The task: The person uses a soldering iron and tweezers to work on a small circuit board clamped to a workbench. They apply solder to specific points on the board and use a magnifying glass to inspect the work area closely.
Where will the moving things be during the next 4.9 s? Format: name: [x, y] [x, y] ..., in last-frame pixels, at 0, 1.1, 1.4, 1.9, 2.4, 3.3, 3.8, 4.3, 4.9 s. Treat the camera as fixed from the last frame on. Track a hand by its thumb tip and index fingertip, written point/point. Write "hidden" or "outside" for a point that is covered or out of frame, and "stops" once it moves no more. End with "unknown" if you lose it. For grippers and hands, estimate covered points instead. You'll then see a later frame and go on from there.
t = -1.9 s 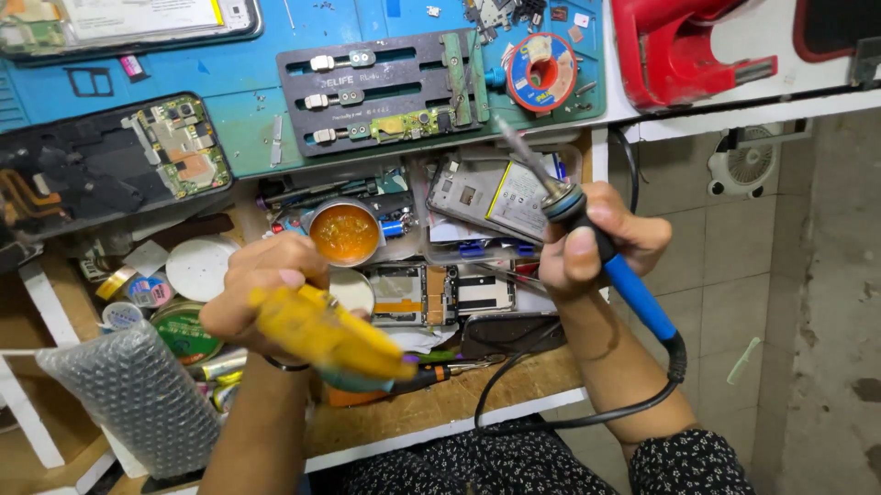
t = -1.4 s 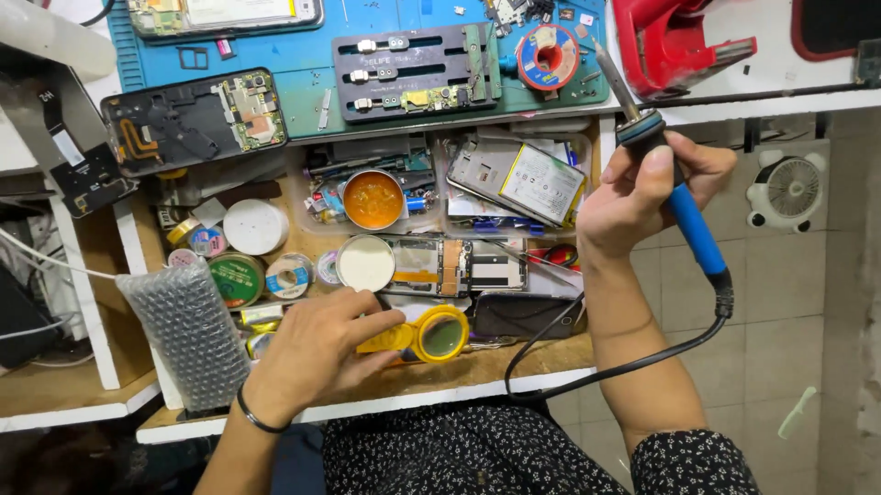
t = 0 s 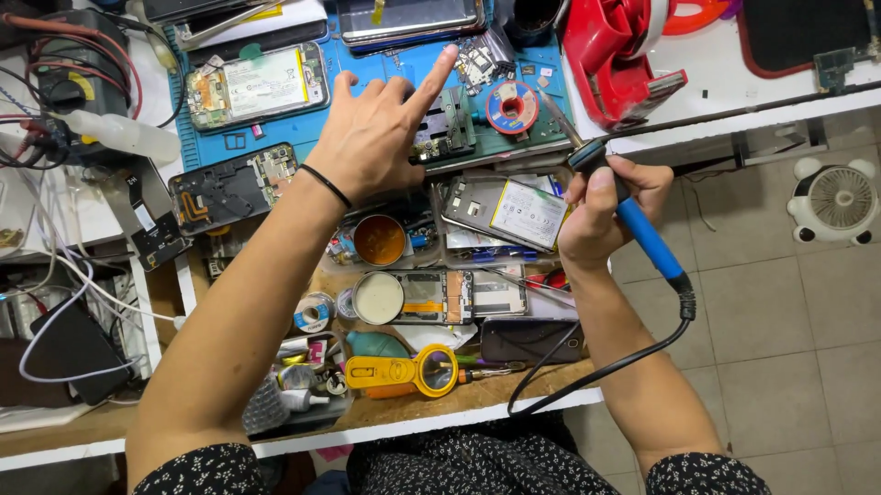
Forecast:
grey clamp holder with small circuit board: [429, 127] [399, 150] [383, 157] [395, 123] [397, 129] [407, 122] [413, 136] [428, 131] [415, 128]
left hand: [420, 173]/[452, 52] [357, 184]/[442, 60] [359, 173]/[480, 193] [387, 152]/[477, 172] [451, 178]/[352, 105] [433, 151]/[365, 33] [391, 179]/[430, 41] [403, 156]/[455, 30] [434, 164]/[404, 1]
right hand: [604, 176]/[611, 171] [612, 174]/[620, 169] [615, 175]/[623, 174] [618, 173]/[626, 171] [616, 166]/[625, 164] [621, 168]/[629, 165] [620, 171]/[630, 166] [617, 170]/[624, 167] [611, 167]/[620, 166]

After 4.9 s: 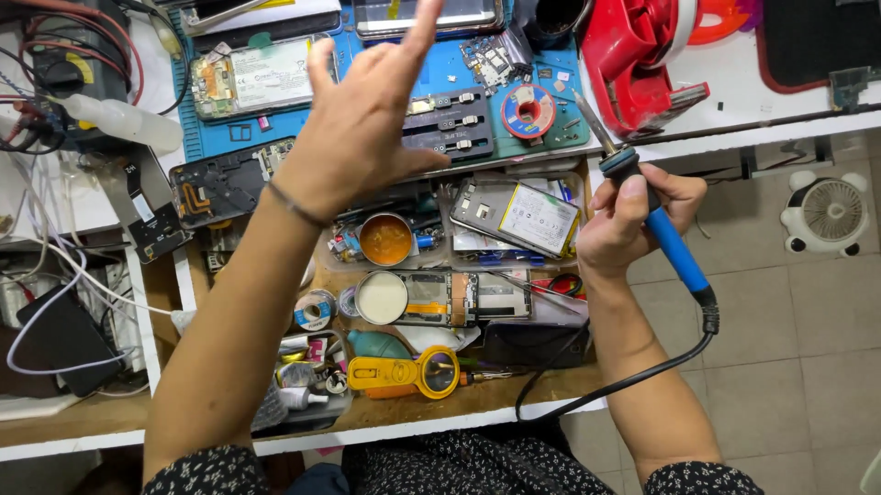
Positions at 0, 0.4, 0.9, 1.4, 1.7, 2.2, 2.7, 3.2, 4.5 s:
blue-handled soldering iron: [641, 197] [621, 183] [592, 87] [573, 29] [579, 21] hidden hidden hidden [740, 168]
left hand: [450, 169]/[432, 2] [375, 264]/[381, 242] [335, 269]/[337, 241] [331, 261]/[333, 239] [327, 260]/[324, 242] [304, 253]/[311, 224] [292, 258]/[279, 223] [304, 257]/[279, 222] [561, 436]/[606, 413]
right hand: [635, 184]/[642, 182] [609, 161]/[620, 154] [574, 59]/[579, 66] [550, 15]/[558, 29] [559, 8]/[565, 25] [578, 54]/[583, 77] [575, 90]/[583, 101] [602, 92]/[613, 97] [758, 167]/[748, 142]

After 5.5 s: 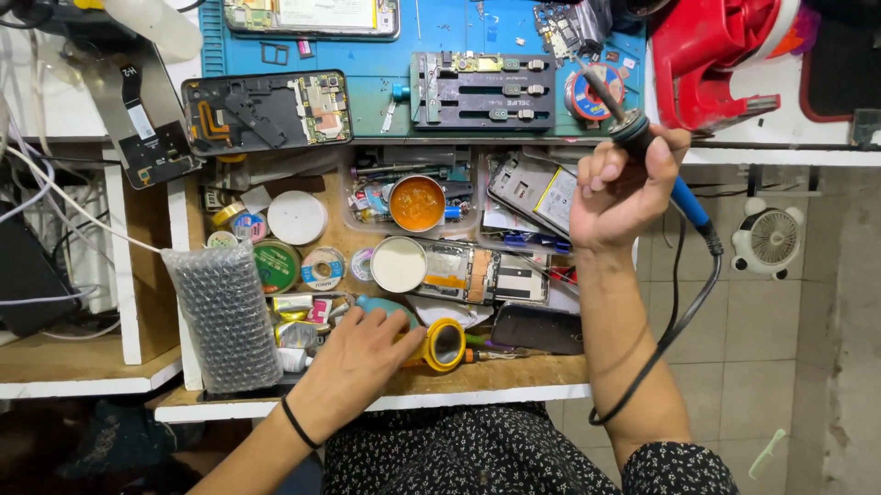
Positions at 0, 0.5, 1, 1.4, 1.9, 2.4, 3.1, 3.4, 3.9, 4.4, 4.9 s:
blue-handled soldering iron: [655, 165] [670, 171] [686, 171] [712, 177] [824, 186] [671, 175] [674, 173] [674, 171] [674, 172] [676, 172] [685, 170]
metal tweezers: [555, 279] [555, 279] [555, 279] [565, 278] [577, 278] [373, 247] [396, 231] [398, 220] [385, 216] [333, 178] [427, 86]
left hand: [375, 344]/[415, 331] [352, 254]/[384, 247] [437, 318]/[435, 323] [569, 290]/[556, 297] [539, 277]/[538, 282] [359, 273]/[389, 247] [409, 231]/[409, 218] [413, 213]/[415, 226] [402, 203]/[405, 224] [337, 169]/[345, 170] [453, 89]/[457, 86]
right hand: [656, 145]/[651, 140] [670, 153]/[663, 148] [691, 155]/[680, 146] [720, 164]/[709, 155] [840, 200]/[759, 210] [671, 157]/[667, 155] [670, 156]/[669, 153] [674, 156]/[670, 152] [674, 155]/[670, 151] [673, 156]/[669, 152] [682, 154]/[678, 153]

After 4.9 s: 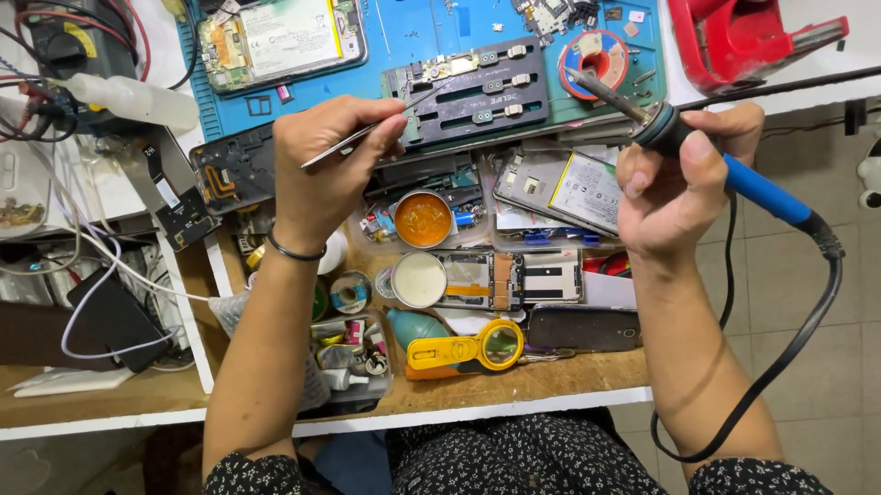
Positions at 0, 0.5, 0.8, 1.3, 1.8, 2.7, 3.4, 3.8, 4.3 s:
metal tweezers: [369, 128] [353, 82] [355, 74] [357, 69] [363, 72] [364, 71] [375, 71] stops
left hand: [404, 119]/[408, 115] [385, 72]/[388, 77] [392, 68]/[391, 70] [393, 66]/[392, 68] [398, 67]/[393, 73] [396, 65]/[392, 72] [406, 68]/[399, 81] stops

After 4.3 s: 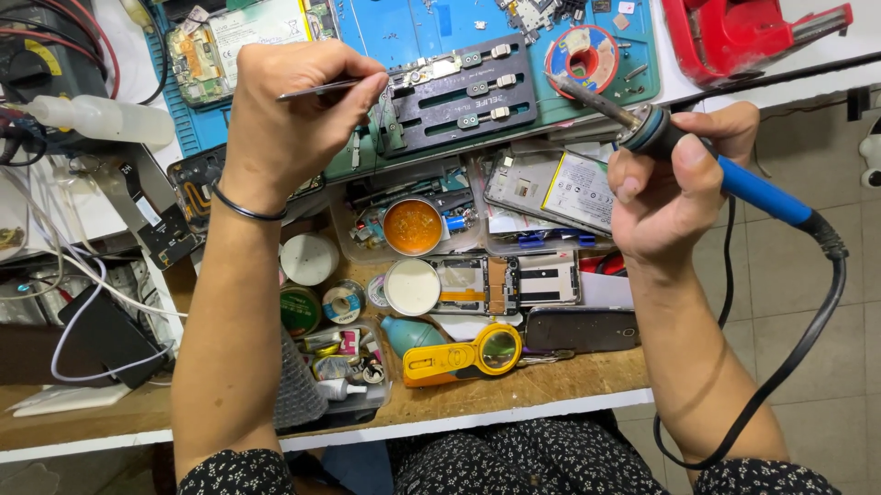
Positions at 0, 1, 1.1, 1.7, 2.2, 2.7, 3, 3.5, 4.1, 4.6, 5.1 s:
blue-handled soldering iron: [692, 155] [694, 168] [698, 167] [818, 151] [801, 142] [734, 160] [715, 156] [715, 146] [684, 138] [587, 116] [547, 110]
yellow magnifying glass: [469, 355] [469, 355] [469, 355] [469, 355] [469, 355] [466, 363] [431, 319] [398, 124] [417, 126] [409, 128] [407, 132]
metal tweezers: [348, 83] [384, 305] [399, 325] [589, 337] [573, 348] [559, 357] stops
left hand: [385, 73]/[377, 86] [354, 365]/[380, 338] [385, 421]/[404, 337] [554, 365]/[573, 348] [555, 381]/[535, 375] [422, 366]/[442, 360] [411, 344]/[411, 315] [398, 161]/[362, 134] [413, 149]/[390, 123] [399, 152]/[371, 135] [399, 152]/[368, 135]
right hand: [683, 143]/[685, 135] [684, 150]/[687, 141] [692, 151]/[692, 140] [830, 145]/[805, 119] [811, 134]/[792, 112] [733, 139]/[724, 128] [713, 139]/[707, 131] [715, 128]/[708, 120] [687, 122]/[681, 109] [552, 109]/[583, 97] [522, 95]/[535, 88]

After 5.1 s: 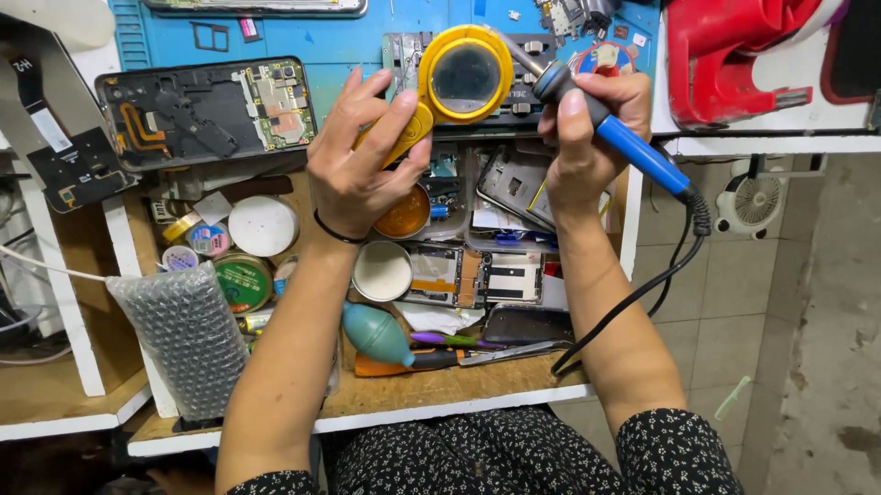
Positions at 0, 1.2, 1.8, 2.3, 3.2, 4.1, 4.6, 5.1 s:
blue-handled soldering iron: [592, 115] [574, 120] [572, 118] [571, 117] [568, 117] stops
right hand: [574, 95]/[581, 91] [562, 102]/[565, 97] [560, 103]/[566, 97] [557, 100]/[563, 95] [555, 99]/[561, 94] [555, 98]/[557, 92] stops

